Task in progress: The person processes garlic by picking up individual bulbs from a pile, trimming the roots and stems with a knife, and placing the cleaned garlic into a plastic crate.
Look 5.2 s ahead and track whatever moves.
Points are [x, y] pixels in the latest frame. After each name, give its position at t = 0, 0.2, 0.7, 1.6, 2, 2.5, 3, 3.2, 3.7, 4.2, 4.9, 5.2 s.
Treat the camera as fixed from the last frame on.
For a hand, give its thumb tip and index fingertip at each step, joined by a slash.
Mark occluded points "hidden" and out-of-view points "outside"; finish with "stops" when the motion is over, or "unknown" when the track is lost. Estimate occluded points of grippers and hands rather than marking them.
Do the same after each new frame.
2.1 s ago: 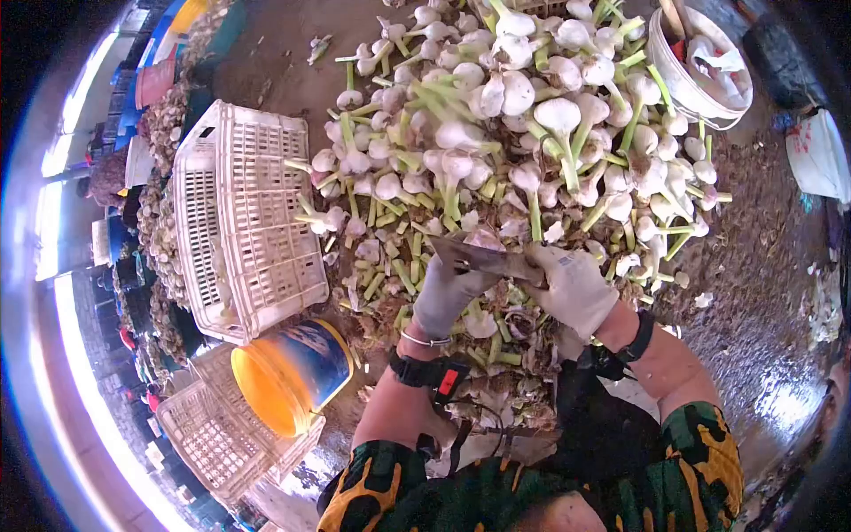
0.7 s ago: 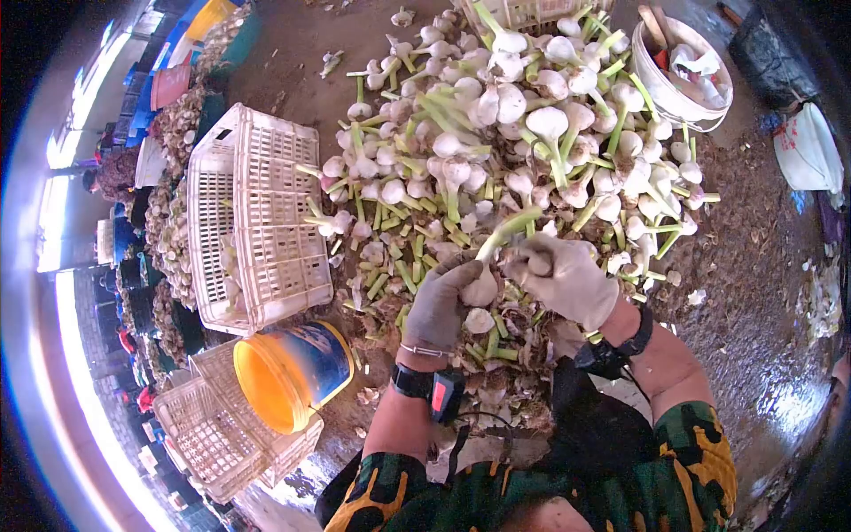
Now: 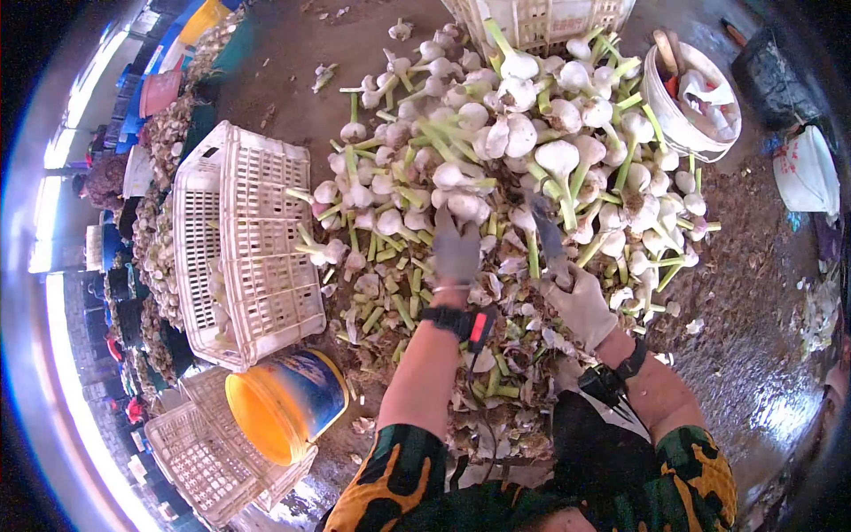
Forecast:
broad steel knife: [548, 234] [491, 274] [486, 312] [526, 264] [552, 240] [477, 303] [464, 345] [443, 364] [525, 270] [535, 293] [549, 247] [513, 261]
garlic bulb with stem: [467, 207] [481, 269] [482, 332] [390, 320] hidden hidden hidden hidden hidden hidden hidden hidden
garlic bulb with stem: hidden [447, 205] [447, 205] [447, 205] [445, 202] [472, 287] [451, 352] [434, 373] [487, 364] [304, 340] hidden hidden
garlic bulb with stem: hidden hidden hidden hidden hidden hidden hidden hidden hidden hidden [460, 256] [484, 311]
left hand: [474, 221]/[453, 204] [482, 296]/[482, 271] [512, 359]/[497, 314] [379, 335]/[392, 292] [449, 224]/[426, 210] [478, 324]/[474, 295] [469, 364]/[462, 340] [458, 380]/[444, 352] [498, 375]/[454, 328] [258, 316]/[274, 302] [468, 268]/[454, 244] [500, 321]/[468, 301]
right hand: [541, 285]/[547, 273] [522, 300]/[529, 278] [541, 328]/[546, 309] [527, 310]/[538, 291] [542, 293]/[542, 284] [523, 324]/[527, 297] [505, 360]/[509, 331] [496, 371]/[495, 350] [503, 355]/[487, 333] [535, 319]/[542, 307] [545, 295]/[551, 286] [501, 307]/[501, 293]

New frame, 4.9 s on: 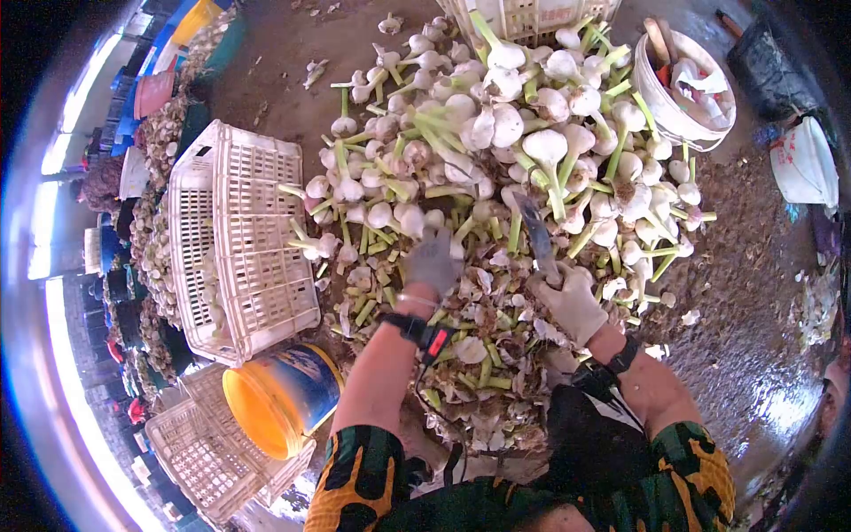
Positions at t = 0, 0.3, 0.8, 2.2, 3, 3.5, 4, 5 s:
broad steel knife: [537, 237] [500, 251] [466, 346] [559, 235] [471, 336] [504, 277] [528, 266] [502, 246]
garlic bulb with stem: [449, 247] [473, 302] [460, 330] hidden hidden hidden hidden hidden
garlic bulb with stem: hidden hidden [483, 313] [483, 313] [466, 321] [507, 375] [438, 325] hidden
garlic bulb with stem: [433, 219] [433, 219] [433, 219] [433, 219] [433, 219] [433, 219] [433, 219] [433, 237]
left hand: [457, 259]/[444, 236] [488, 312]/[457, 292] [480, 352]/[465, 320] [216, 297]/[184, 294] [474, 338]/[464, 312] [519, 403]/[513, 342] [446, 321]/[441, 305] [433, 255]/[425, 240]
right hand: [534, 286]/[540, 276] [489, 297]/[489, 284] [508, 364]/[514, 346] [544, 287]/[550, 280] [511, 355]/[518, 336] [508, 324]/[511, 305] [510, 325]/[514, 307] [500, 290]/[509, 270]

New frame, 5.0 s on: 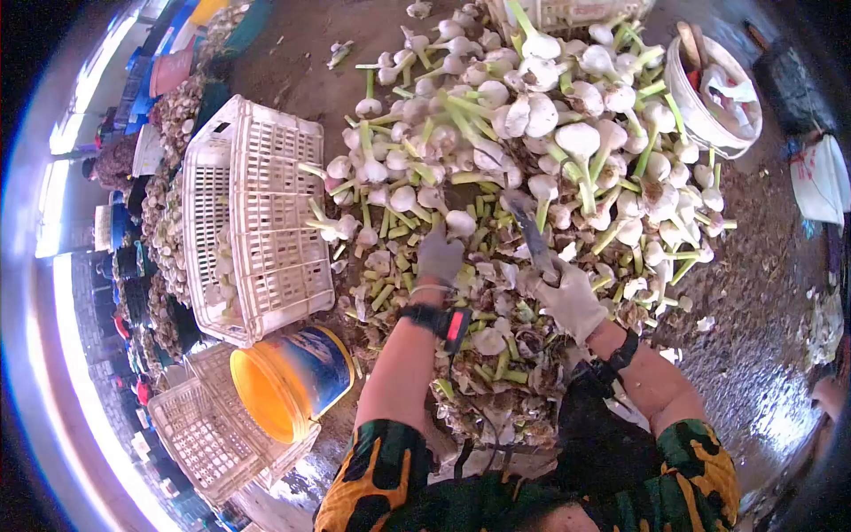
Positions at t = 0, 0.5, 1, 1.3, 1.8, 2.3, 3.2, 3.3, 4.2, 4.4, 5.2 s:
broad steel knife: [531, 237] [462, 352] outside [258, 531] [480, 204] [489, 183] [429, 277] [435, 269] [499, 191] [506, 182] [454, 225]
garlic bulb with stem: [459, 223] [417, 387] outside outside hidden hidden hidden hidden hidden hidden hidden
garlic bulb with stem: [429, 196] [429, 196] [429, 196] [429, 196] [429, 196] [408, 212] [415, 265] [456, 332] [228, 281] hidden hidden
garlic bulb with stem: hidden hidden hidden hidden [430, 196] [430, 196] [430, 196] [430, 196] [430, 196] [430, 196] [434, 244]
left hand: [457, 242]/[449, 226] [457, 394]/[463, 363] outside [296, 527]/[306, 515] [209, 266]/[178, 266] [405, 217]/[394, 211] [432, 283]/[418, 263] [476, 359]/[433, 294] [208, 302]/[231, 260] [372, 208]/[380, 203] [442, 262]/[444, 237]
right hand: [527, 282]/[535, 261] [508, 369]/[514, 345] outside outside/[302, 528] [477, 273]/[491, 253] [492, 233]/[498, 225] [473, 286]/[472, 260] [508, 281]/[513, 262] [490, 243]/[495, 236] [495, 231]/[499, 222] [486, 251]/[492, 231]

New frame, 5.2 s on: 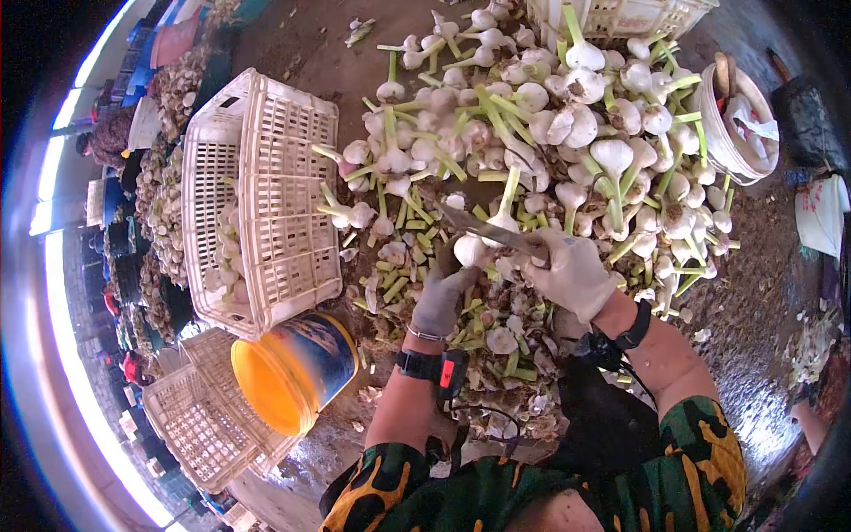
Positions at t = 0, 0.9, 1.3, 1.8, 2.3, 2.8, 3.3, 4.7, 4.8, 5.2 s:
broad steel knife: [492, 231] [520, 230] [537, 229] [573, 187] [566, 191] [499, 269] [554, 203] [460, 249] [461, 260] [483, 247]
garlic bulb with stem: [471, 249] [518, 376] [494, 311] hidden hidden hidden hidden hidden hidden hidden
garlic bulb with stem: hidden hidden hidden [537, 213] [518, 217] [495, 271] [507, 304] hidden hidden hidden
garlic bulb with stem: hidden hidden hidden hidden hidden hidden hidden [458, 241] [458, 245] [528, 357]
left hand: [476, 266]/[476, 240] [536, 405]/[526, 331] [481, 311]/[456, 272] [228, 234]/[191, 234] [530, 237]/[519, 210] [507, 278]/[504, 255] [512, 313]/[493, 267] [458, 269]/[461, 251] [466, 270]/[468, 250] [523, 381]/[521, 317]
right hand: [523, 261]/[529, 240] [504, 302]/[516, 281] [507, 302]/[499, 276] [564, 239]/[569, 231] [562, 245]/[566, 231] [543, 286]/[550, 263] [521, 282]/[514, 273] [499, 268]/[501, 246] [511, 276]/[510, 256] [531, 300]/[531, 280]

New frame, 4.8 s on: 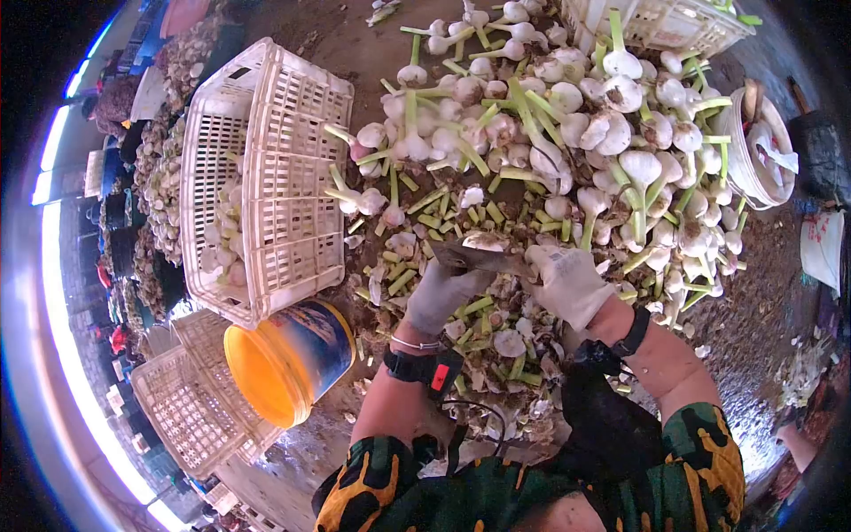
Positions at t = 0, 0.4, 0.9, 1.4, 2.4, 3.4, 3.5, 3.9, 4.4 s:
broad steel knife: [481, 259] [509, 250] [558, 234] [535, 230] [517, 219] [561, 229] [526, 247] [534, 239] [555, 212]
garlic bulb with stem: [483, 245] [557, 372] [503, 302] hidden hidden hidden hidden hidden hidden
garlic bulb with stem: hidden hidden hidden hidden [486, 279] [505, 301] [489, 301] [264, 342] hidden
left hand: [490, 272]/[492, 251] [550, 396]/[553, 330] [487, 304]/[482, 271] [226, 240]/[210, 236] [505, 299]/[489, 265] [522, 319]/[488, 275] [488, 309]/[487, 276] [239, 367]/[251, 324] [379, 210]/[365, 180]
right hand: [533, 281]/[533, 259] [545, 305]/[546, 284] [516, 305]/[512, 285] [536, 270]/[544, 252] [509, 268]/[506, 278] [523, 305]/[520, 277] [519, 306]/[521, 282] [536, 286]/[544, 262] [549, 265]/[551, 264]

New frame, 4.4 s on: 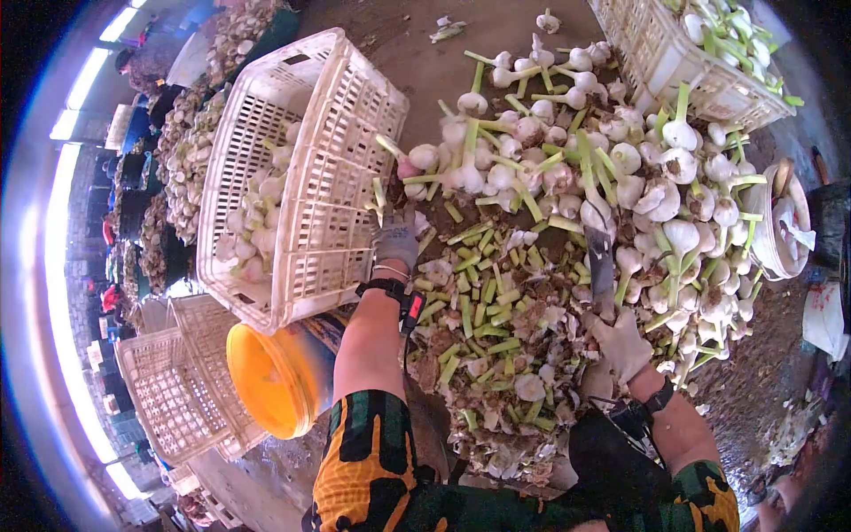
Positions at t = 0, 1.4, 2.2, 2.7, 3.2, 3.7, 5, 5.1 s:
broad steel knife: [601, 269] [636, 281] [591, 324] [580, 308] [581, 292] [570, 271] [550, 336] [552, 338]
garlic bulb with stem: [410, 223] [572, 370] [561, 341] [548, 354] [246, 289] hidden hidden hidden
garlic bulb with stem: [393, 228] [393, 228] [393, 228] [393, 228] [393, 228] [399, 220] [549, 313] [561, 322]
left hand: [418, 234]/[409, 201] [590, 415]/[579, 339] [576, 372]/[572, 327] [533, 333]/[545, 319] [244, 284]/[282, 246] [405, 230]/[391, 204] [561, 346]/[549, 307] [575, 355]/[565, 321]
right hand: [588, 319]/[589, 318] [598, 351]/[585, 333] [597, 353]/[606, 329] [565, 356]/[566, 329] [576, 336]/[587, 310] [566, 314]/[572, 295] [582, 365]/[595, 346] [583, 372]/[598, 352]

